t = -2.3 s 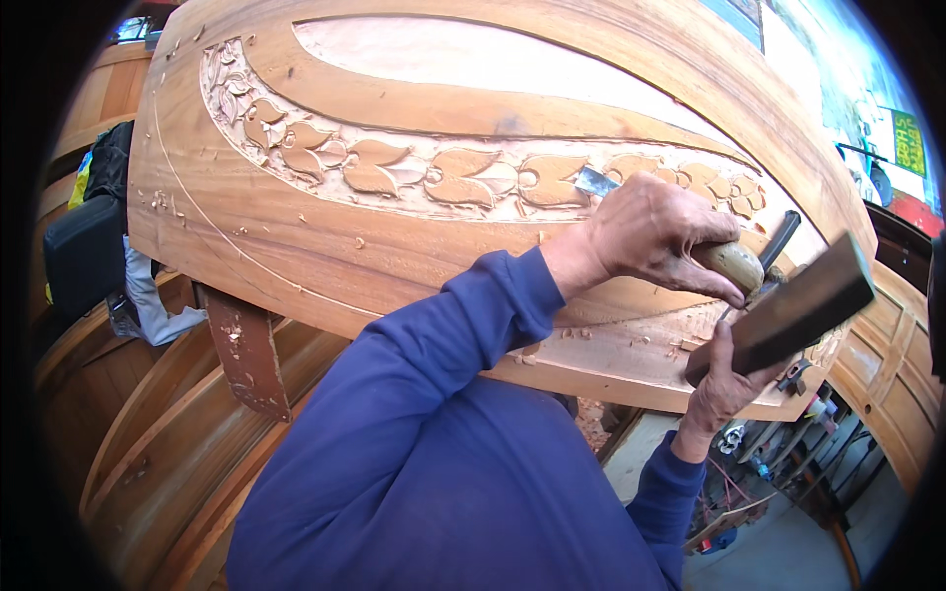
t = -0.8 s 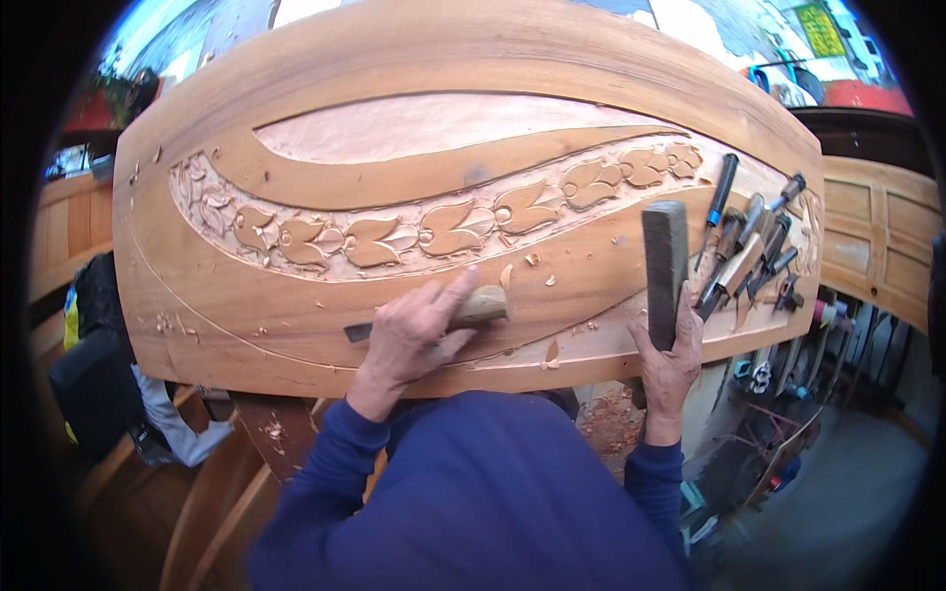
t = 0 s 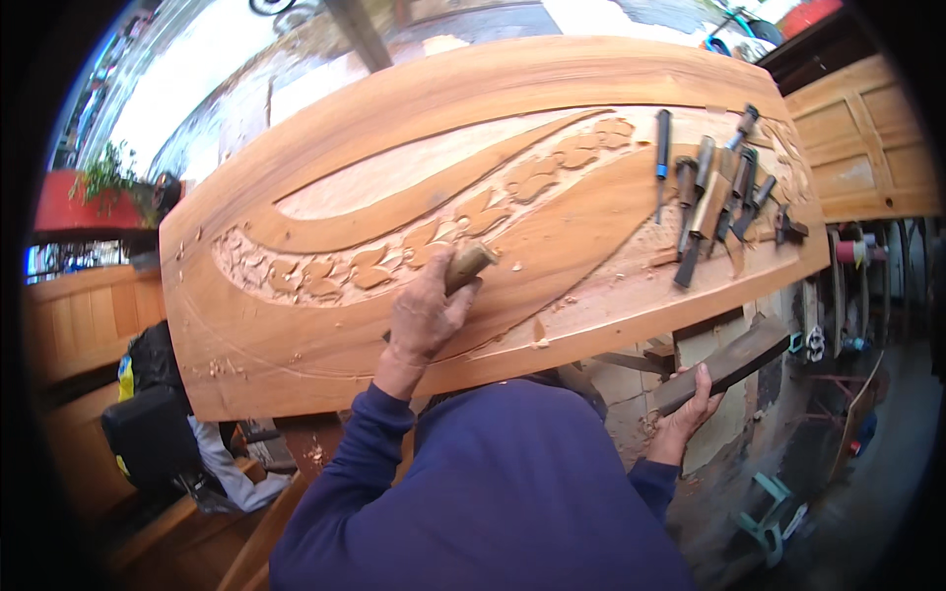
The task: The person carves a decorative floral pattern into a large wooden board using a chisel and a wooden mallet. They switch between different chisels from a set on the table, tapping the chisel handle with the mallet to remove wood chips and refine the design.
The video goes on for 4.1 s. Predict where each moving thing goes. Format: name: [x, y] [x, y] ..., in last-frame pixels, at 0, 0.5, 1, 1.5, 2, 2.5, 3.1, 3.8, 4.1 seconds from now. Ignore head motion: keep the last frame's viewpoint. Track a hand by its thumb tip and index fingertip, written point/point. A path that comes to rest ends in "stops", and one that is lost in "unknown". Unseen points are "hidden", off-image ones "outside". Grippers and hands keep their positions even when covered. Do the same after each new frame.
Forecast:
dark wooden block mallet: [724, 368] [735, 370] [734, 367] [733, 366] [730, 375] [690, 375] [693, 379] [781, 273] [843, 161]
wide chisel with tapered wooden handle: [455, 275] [659, 191] [645, 192] [630, 194] stops
narrow chisel with mushroomed wooden handle: [686, 195] [686, 195] [708, 184] [738, 169] [446, 180] [496, 139] [513, 139] stops
left hand: [482, 285]/[460, 251] [679, 172]/[643, 153] [685, 174]/[671, 153] [732, 186]/[727, 160] [462, 170]/[453, 140] [535, 140]/[523, 141] [549, 150]/[534, 151] [551, 159]/[539, 154] [546, 155]/[530, 153]
right hand: [703, 368]/[713, 360] [722, 371]/[720, 366] [720, 371]/[715, 363] [722, 370]/[716, 361] [714, 378]/[710, 371] [664, 391]/[673, 372] [661, 392]/[676, 372] [762, 248]/[794, 213] [674, 152]/[721, 93]

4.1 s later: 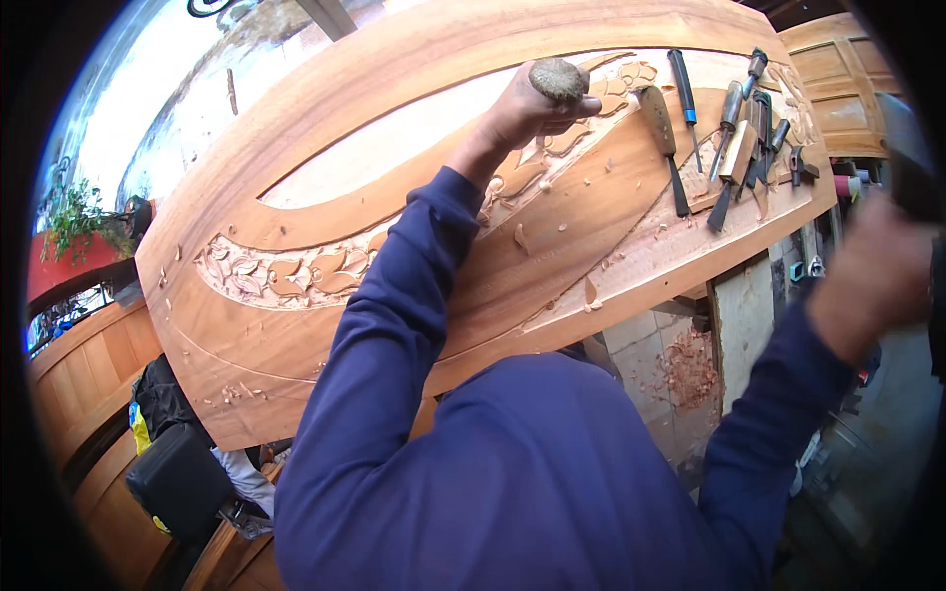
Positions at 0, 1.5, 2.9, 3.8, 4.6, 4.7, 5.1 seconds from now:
dark wooden block mallet: [909, 163] [874, 172] [587, 77] [879, 111] [653, 64] [636, 53] [660, 172]
narrow chisel with mushroomed wooden handle: [556, 89] [565, 78] [529, 105] [529, 96] [547, 99] [541, 99] [459, 188]
left hand: [589, 105]/[567, 102] [618, 90]/[582, 100] [577, 96]/[564, 96] [571, 74]/[551, 98] [578, 97]/[565, 100] [573, 93]/[565, 103] [489, 153]/[486, 176]

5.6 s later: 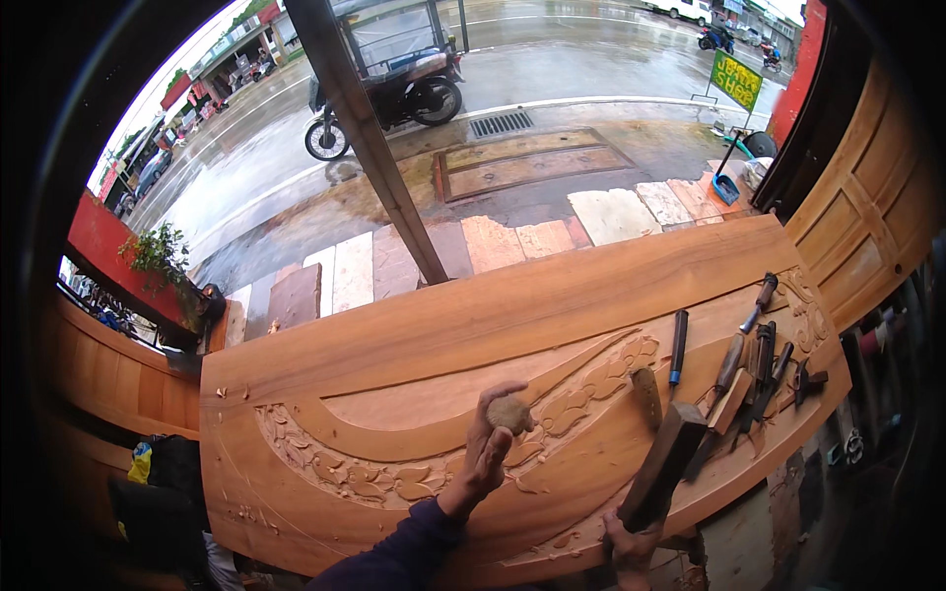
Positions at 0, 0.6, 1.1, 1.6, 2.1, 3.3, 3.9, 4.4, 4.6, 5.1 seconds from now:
dark wooden block mallet: [662, 467] [652, 476] [680, 475] [684, 473] [689, 470] [612, 414] [661, 464] [678, 459] [718, 465] [758, 481]
narrow chisel with mushroomed wooden handle: [510, 417] [469, 438] [511, 392] [554, 385] [605, 373] [577, 387] [581, 406] [594, 399] [583, 390] [584, 396]
left hand: [511, 434]/[517, 392] [487, 428]/[479, 425] [546, 395]/[534, 397] [587, 407]/[560, 408] [629, 392]/[597, 392] [581, 414]/[587, 403] [605, 438]/[577, 419] [612, 425]/[579, 412] [603, 418]/[575, 408] [607, 426]/[580, 418]
right hand: [608, 517]/[650, 486] [605, 513]/[638, 500] [610, 515]/[639, 502] [618, 513]/[632, 504] [617, 510]/[636, 501] [625, 482]/[654, 430] [634, 522]/[694, 472] [630, 519]/[700, 472] [645, 524]/[687, 495] [675, 524]/[704, 508]

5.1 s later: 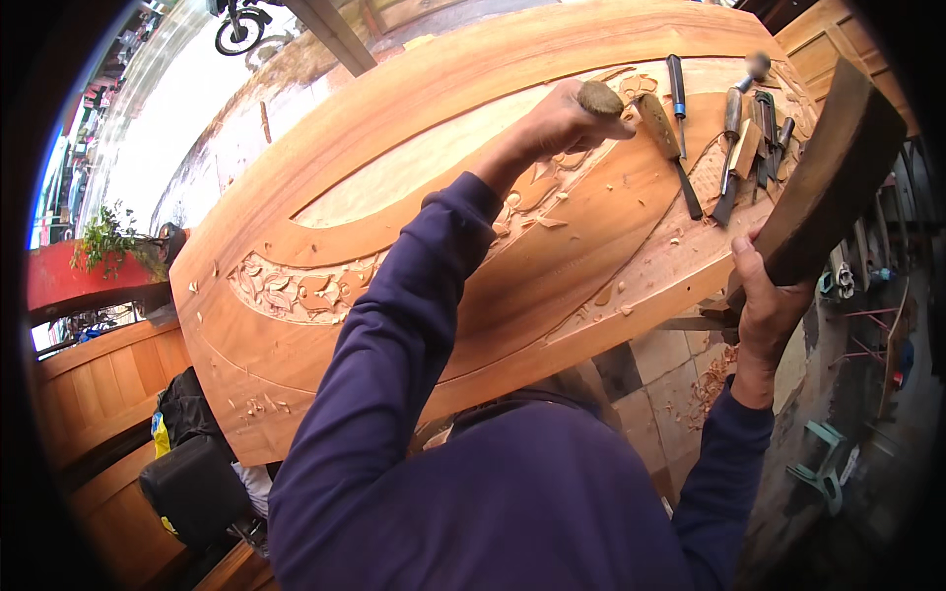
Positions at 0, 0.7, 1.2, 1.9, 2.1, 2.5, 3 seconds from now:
dark wooden block mallet: [820, 185] [857, 205] [623, 119] [671, 97] [627, 138] [787, 228] [781, 146]
narrow chisel with mushroomed wooden handle: [597, 106] [577, 97] [564, 108] [563, 102] [552, 132] [615, 146] [661, 145]
left hand: [634, 136]/[599, 131] [619, 116]/[589, 123] [609, 122]/[594, 127] [605, 116]/[580, 121] [597, 143]/[587, 141] [661, 151]/[636, 133] [661, 169]/[624, 113]
right hand: [744, 242]/[771, 222] [850, 171]/[849, 149] [681, 202]/[677, 116] [686, 166]/[694, 111] [670, 216]/[684, 135] [752, 261]/[796, 242] [778, 180]/[803, 157]

